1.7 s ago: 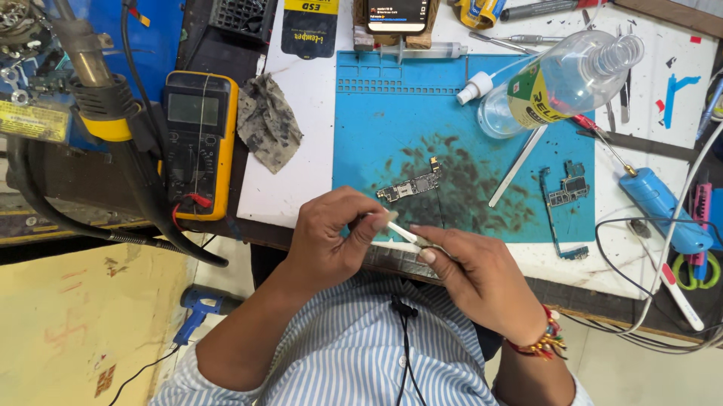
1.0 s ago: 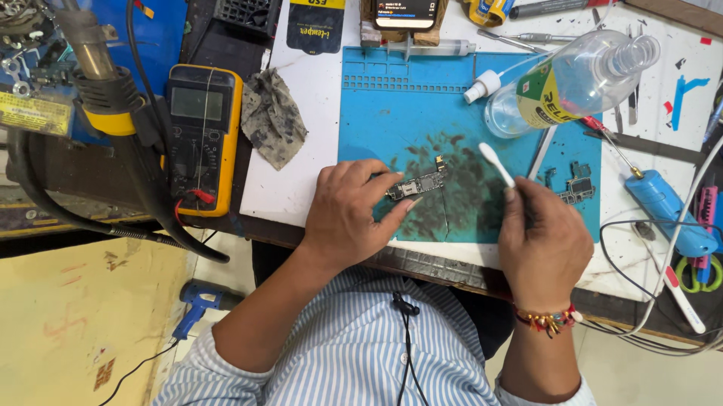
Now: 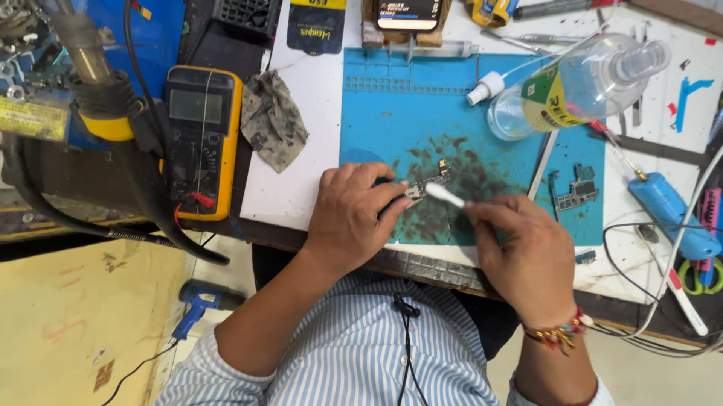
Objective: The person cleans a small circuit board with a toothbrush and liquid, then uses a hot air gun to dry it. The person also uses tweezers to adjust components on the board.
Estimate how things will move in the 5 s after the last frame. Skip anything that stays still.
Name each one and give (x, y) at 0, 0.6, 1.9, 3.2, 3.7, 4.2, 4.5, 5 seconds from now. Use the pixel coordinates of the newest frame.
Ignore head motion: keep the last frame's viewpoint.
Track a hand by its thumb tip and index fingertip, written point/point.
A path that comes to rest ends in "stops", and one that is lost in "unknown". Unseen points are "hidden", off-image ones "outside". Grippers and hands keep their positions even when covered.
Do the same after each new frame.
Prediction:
white toothbrush: (479, 212) (480, 214) (496, 182) (497, 183) (490, 185) (485, 189) (496, 196) (492, 192)
right hand: (473, 222)/(465, 209) (478, 219)/(471, 205) (455, 205)/(431, 190) (460, 203)/(437, 191) (459, 198)/(438, 192) (455, 204)/(437, 194) (460, 209)/(444, 201) (456, 206)/(442, 198)

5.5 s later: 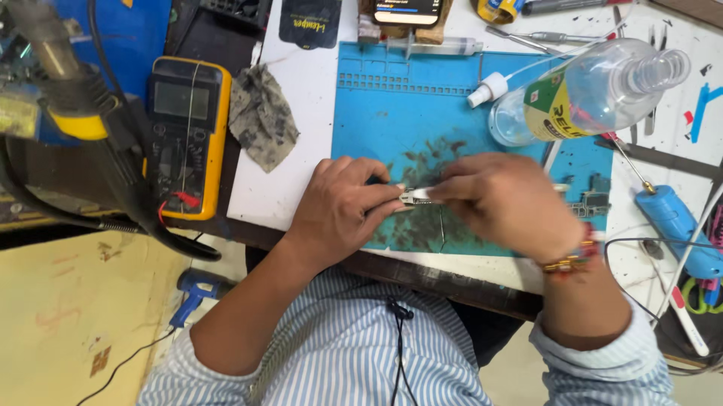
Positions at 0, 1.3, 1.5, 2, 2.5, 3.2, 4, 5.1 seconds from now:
white toothbrush: (490, 191) (495, 195) (480, 195) (443, 227) (440, 245) (435, 247) (438, 235) (439, 230)
right hand: (455, 205)/(437, 195) (442, 206)/(426, 196) (442, 206)/(429, 198) (432, 224)/(424, 193) (418, 246)/(449, 201) (432, 268)/(443, 239) (442, 269)/(433, 229) (444, 263)/(434, 221)

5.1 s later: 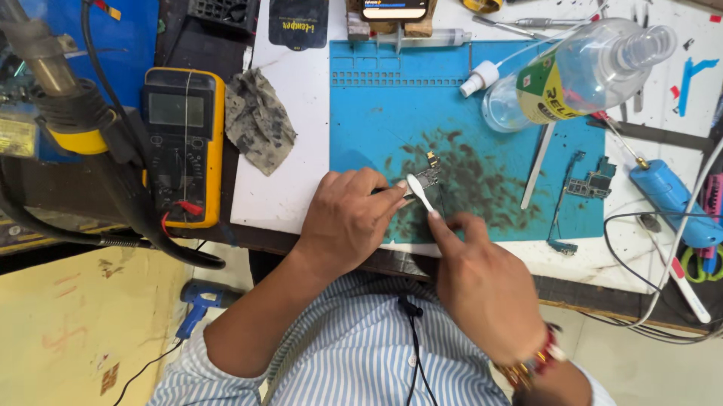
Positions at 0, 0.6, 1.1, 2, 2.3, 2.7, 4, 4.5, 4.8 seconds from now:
white toothbrush: (441, 224) (449, 224) (460, 217) (473, 182) (493, 208) (476, 201) (486, 206) (481, 208) (477, 210)
right hand: (448, 256)/(435, 215) (456, 252)/(443, 213) (466, 246)/(452, 201) (477, 207)/(468, 178) (500, 221)/(498, 206) (485, 215)/(476, 204) (477, 219)/(469, 209) stops

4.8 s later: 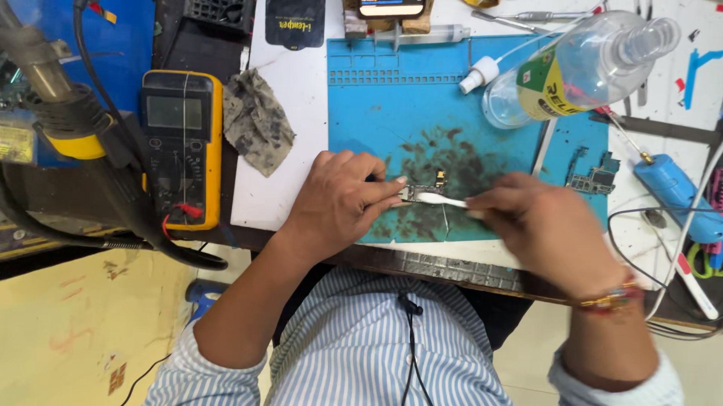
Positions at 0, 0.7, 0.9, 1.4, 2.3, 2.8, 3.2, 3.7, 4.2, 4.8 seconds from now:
white toothbrush: (477, 206) (474, 203) (474, 206) (488, 203) (458, 206) (476, 211) (463, 208) (465, 197) (453, 202) (460, 212)
right hand: (477, 216)/(468, 207) (474, 216)/(467, 209) (469, 217)/(464, 210) (478, 217)/(473, 207) (461, 215)/(456, 204) (466, 223)/(464, 217) (471, 220)/(466, 210) (464, 207)/(460, 200) (459, 207)/(454, 200) (463, 220)/(459, 209)

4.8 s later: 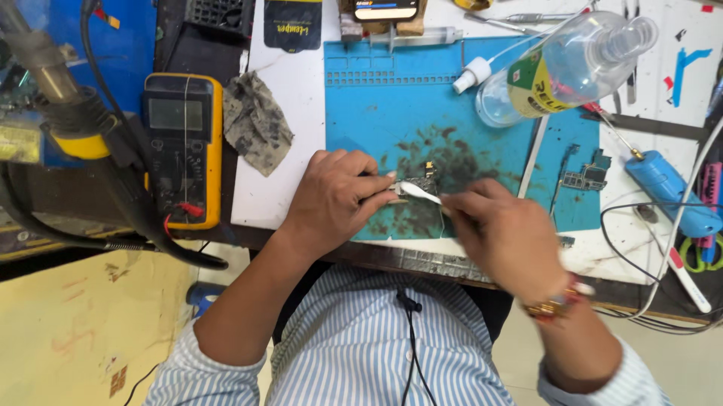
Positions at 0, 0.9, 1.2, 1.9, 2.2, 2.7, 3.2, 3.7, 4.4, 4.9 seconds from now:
white toothbrush: (455, 206) (599, 169) stops
metal tweezers: (533, 157) (532, 149) (533, 152) (538, 176) (526, 184) (525, 189) (523, 197) (524, 196) (517, 202) (510, 210)
black and yellow hot air gun: (80, 142) (80, 142) (80, 142) (76, 125) outside (31, 180) (346, 252) (376, 233) (364, 230) (385, 232)
left hand: (394, 198)/(392, 180) (386, 201)/(384, 172) (156, 231)/(208, 206) (93, 204)/(139, 193) (41, 227)/(109, 201) outside (260, 294)/(238, 266) (314, 245)/(308, 256) (298, 249)/(292, 261) (324, 248)/(318, 261)
right hand: (458, 215)/(455, 204) (536, 168)/(544, 170) (536, 171)/(547, 174) (546, 199)/(554, 203) (534, 204)/(541, 210) (529, 204)/(538, 209) (527, 206)/(539, 209) (527, 205)/(539, 208) (523, 215)/(534, 212) (511, 216)/(525, 216)

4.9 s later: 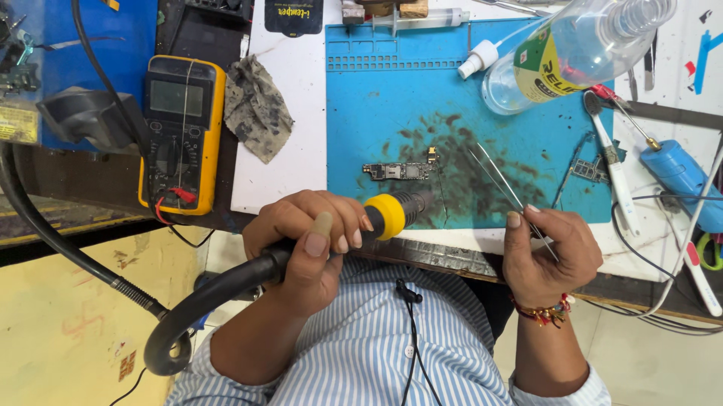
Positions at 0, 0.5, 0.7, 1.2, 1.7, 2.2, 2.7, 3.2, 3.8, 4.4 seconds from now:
black and yellow hot air gun: (384, 217) (390, 203) (387, 202) (381, 197) (365, 187) (356, 189) (348, 191) (345, 198) (345, 206) (358, 209)
left hand: (322, 233)/(317, 248) (326, 222)/(325, 234) (323, 221)/(322, 233) (313, 215)/(314, 229) (293, 205)/(293, 221) (282, 209)/(286, 221) (271, 209)/(271, 227) (269, 217)/(274, 232) (267, 228)/(272, 239) (285, 230)/(288, 242)

